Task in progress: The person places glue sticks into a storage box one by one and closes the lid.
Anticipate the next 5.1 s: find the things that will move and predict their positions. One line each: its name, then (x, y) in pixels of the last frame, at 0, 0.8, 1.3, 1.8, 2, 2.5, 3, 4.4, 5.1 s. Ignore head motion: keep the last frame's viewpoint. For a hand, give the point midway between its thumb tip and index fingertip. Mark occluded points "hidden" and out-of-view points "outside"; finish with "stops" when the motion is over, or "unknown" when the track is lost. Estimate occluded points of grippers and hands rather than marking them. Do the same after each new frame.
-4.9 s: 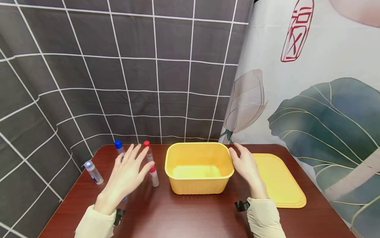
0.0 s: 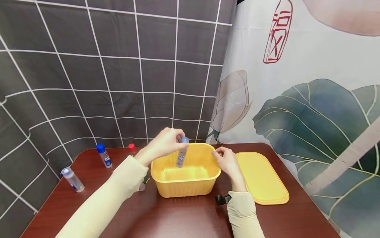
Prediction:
glue stick with light blue cap: (182, 153) (200, 161) (203, 163) stops
glue stick with pink cap: (142, 186) (142, 186) (142, 186) (142, 186) (142, 186) (142, 186) (142, 186) (142, 186) (134, 179)
left hand: (189, 144) (204, 154) (207, 158) (208, 159) (208, 158) (208, 160) (202, 154) (140, 163) (140, 173)

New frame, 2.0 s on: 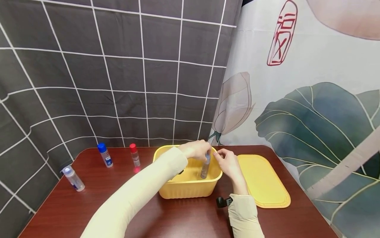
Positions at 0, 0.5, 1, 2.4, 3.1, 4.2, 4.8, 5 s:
glue stick with pink cap: (137, 171) (137, 171) (137, 171) (137, 171) (139, 180) (141, 176) (137, 163) (133, 157)
left hand: (210, 160) (210, 161) (204, 155) (142, 164) (141, 174) (141, 169) (135, 156) (131, 152)

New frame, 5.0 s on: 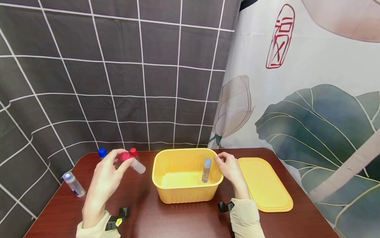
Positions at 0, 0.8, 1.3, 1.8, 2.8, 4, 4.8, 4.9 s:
glue stick with pink cap: (133, 163) (157, 155) (179, 155) (186, 161) (195, 168) stops
left hand: (131, 156) (157, 150) (185, 150) (194, 157) (199, 163) (201, 167) (204, 158) (204, 157)

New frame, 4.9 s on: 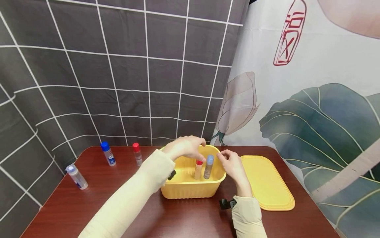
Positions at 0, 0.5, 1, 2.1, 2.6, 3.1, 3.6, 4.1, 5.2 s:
glue stick with red cap: (138, 154) (138, 154) (138, 154) (138, 154) (139, 156) (139, 155) (139, 151) (142, 148) (166, 154)
left hand: (207, 154) (189, 147) (162, 148) (138, 146) (139, 147) (139, 148) (139, 145) (141, 141) (167, 149)

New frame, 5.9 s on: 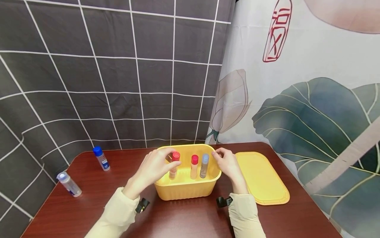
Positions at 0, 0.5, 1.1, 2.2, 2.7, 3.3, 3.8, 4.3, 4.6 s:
glue stick with red cap: (174, 165) (177, 164) (180, 166) (184, 167) stops
left hand: (181, 161) (183, 162) (184, 163) (187, 164) (188, 162) (181, 157) (159, 158) (122, 160) (104, 163)

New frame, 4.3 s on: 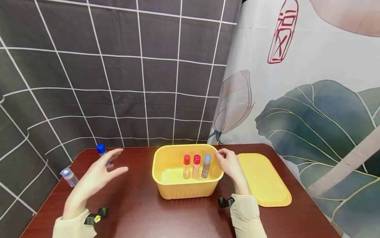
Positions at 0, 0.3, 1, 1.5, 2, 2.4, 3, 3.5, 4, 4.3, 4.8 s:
glue stick with clear white cap: (71, 178) (71, 178) (71, 178) (71, 178) (72, 182) (72, 182) (71, 183) (84, 174) (104, 168) (117, 168) (141, 155)
left hand: (126, 158) (108, 160) (81, 162) (71, 167) (73, 170) (72, 171) (72, 174) (85, 166) (106, 161) (119, 160) (148, 148)

